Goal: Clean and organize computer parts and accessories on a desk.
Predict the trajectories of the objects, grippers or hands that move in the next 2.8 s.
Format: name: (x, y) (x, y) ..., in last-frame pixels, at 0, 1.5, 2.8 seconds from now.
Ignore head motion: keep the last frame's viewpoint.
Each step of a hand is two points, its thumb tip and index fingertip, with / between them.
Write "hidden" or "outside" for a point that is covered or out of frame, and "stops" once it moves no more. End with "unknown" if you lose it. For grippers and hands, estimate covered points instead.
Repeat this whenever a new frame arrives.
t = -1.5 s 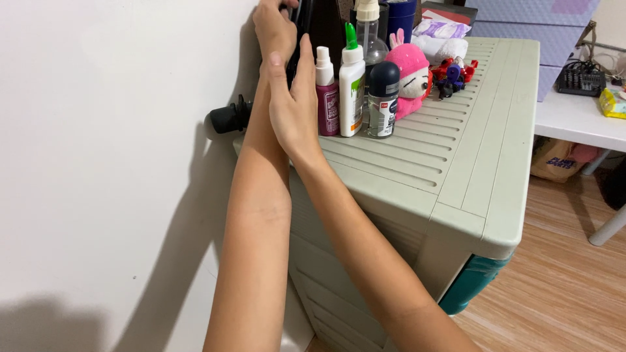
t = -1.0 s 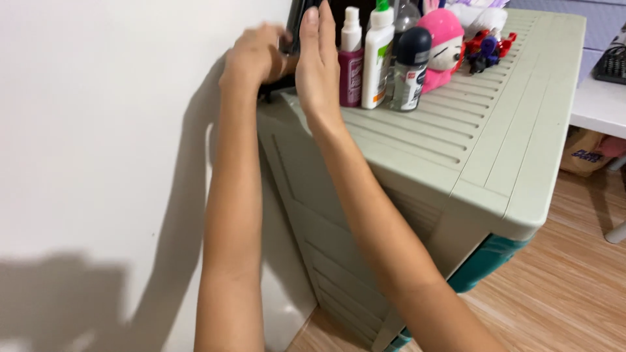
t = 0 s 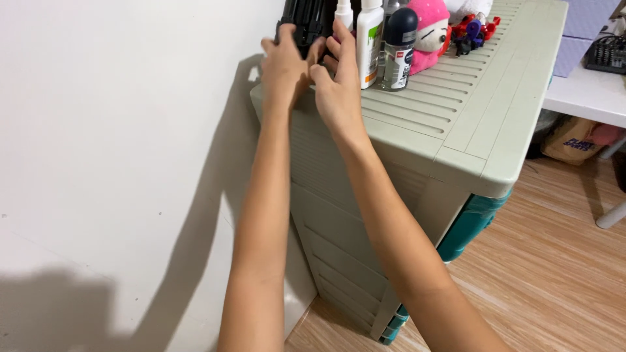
left hand: (318, 44)/(289, 27) (340, 275)/(295, 206) unknown
right hand: (317, 68)/(338, 18) (398, 187)/(428, 139) outside

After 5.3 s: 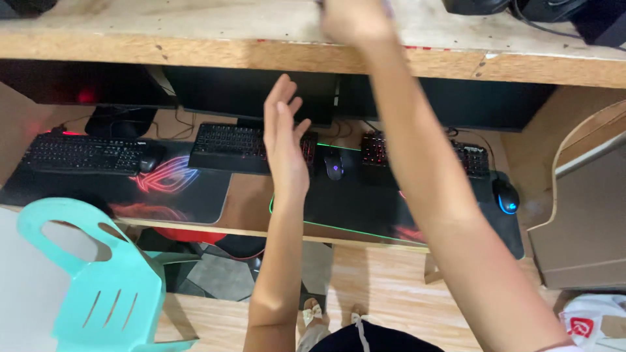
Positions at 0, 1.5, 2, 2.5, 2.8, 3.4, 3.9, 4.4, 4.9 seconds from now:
purple-grey cleaning cloth: (383, 8) (503, 148) (562, 241) (526, 243) (539, 242) (449, 232) (540, 251) (555, 234) (478, 259)
left hand: (281, 106)/(285, 82) (361, 152)/(368, 135) (403, 219)/(410, 217) (422, 234)/(415, 223) (420, 235)/(408, 219) (419, 233)/(411, 217) (435, 233)/(429, 218) (467, 238)/(455, 214) (462, 231)/(446, 210)
right hand: (320, 19)/(320, 14) (538, 151)/(536, 138) (568, 244)/(585, 240) (503, 239)/(529, 229) (514, 236)/(530, 227) (443, 245)/(435, 225) (547, 255)/(541, 257) (535, 230)/(562, 219) (481, 263)/(465, 247)

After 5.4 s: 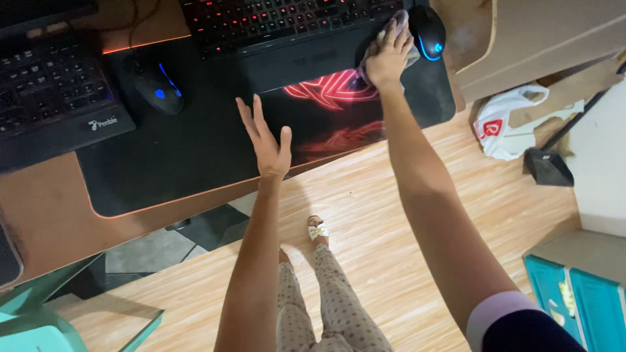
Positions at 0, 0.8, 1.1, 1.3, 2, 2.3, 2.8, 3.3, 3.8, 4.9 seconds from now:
purple-grey cleaning cloth: (389, 44) (343, 66) (321, 66) (283, 75) (253, 55) (251, 92) (371, 73) (283, 148) (408, 71) (414, 59)
left hand: (287, 123)/(255, 98) (226, 104)/(216, 87) (224, 108)/(220, 89) (221, 109)/(221, 91) (222, 110)/(208, 90) (216, 109)/(204, 85) (240, 114)/(229, 93) (222, 119)/(219, 98) (307, 109)/(296, 82) (277, 92)/(266, 72)
right hand: (375, 44)/(396, 18) (339, 73)/(336, 60) (301, 83)/(309, 48) (270, 98)/(268, 61) (253, 82)/(240, 53) (250, 115)/(222, 96) (366, 83)/(364, 56) (294, 162)/(268, 144) (397, 74)/(413, 50) (392, 74)/(407, 47)

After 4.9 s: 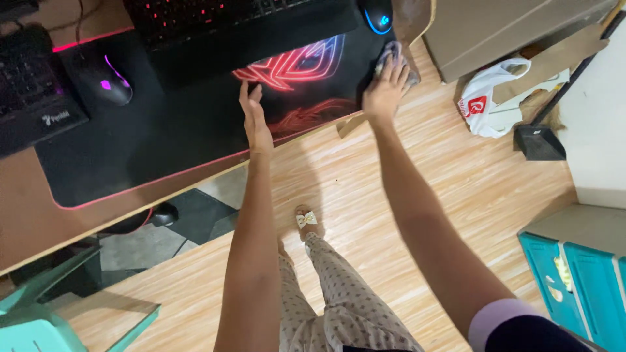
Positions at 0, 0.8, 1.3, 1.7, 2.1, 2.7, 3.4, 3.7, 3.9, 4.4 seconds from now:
purple-grey cleaning cloth: (394, 65) (326, 112) (286, 101) (148, 145) (144, 113) (69, 154) (80, 164) (89, 115) (67, 144) (71, 159)
left hand: (254, 101)/(244, 81) (227, 140)/(229, 122) (116, 173)/(89, 164) (70, 184)/(50, 167) (56, 187)/(46, 165) (17, 190)/(18, 163) outside outside outside outside
right hand: (373, 79)/(387, 53) (330, 118)/(326, 98) (273, 117)/(272, 81) (149, 155)/(117, 137) (142, 122)/(111, 85) (80, 169)/(33, 158) (99, 166)/(55, 152) (80, 130)/(46, 99) (83, 145)/(35, 141) (88, 177)/(38, 169)

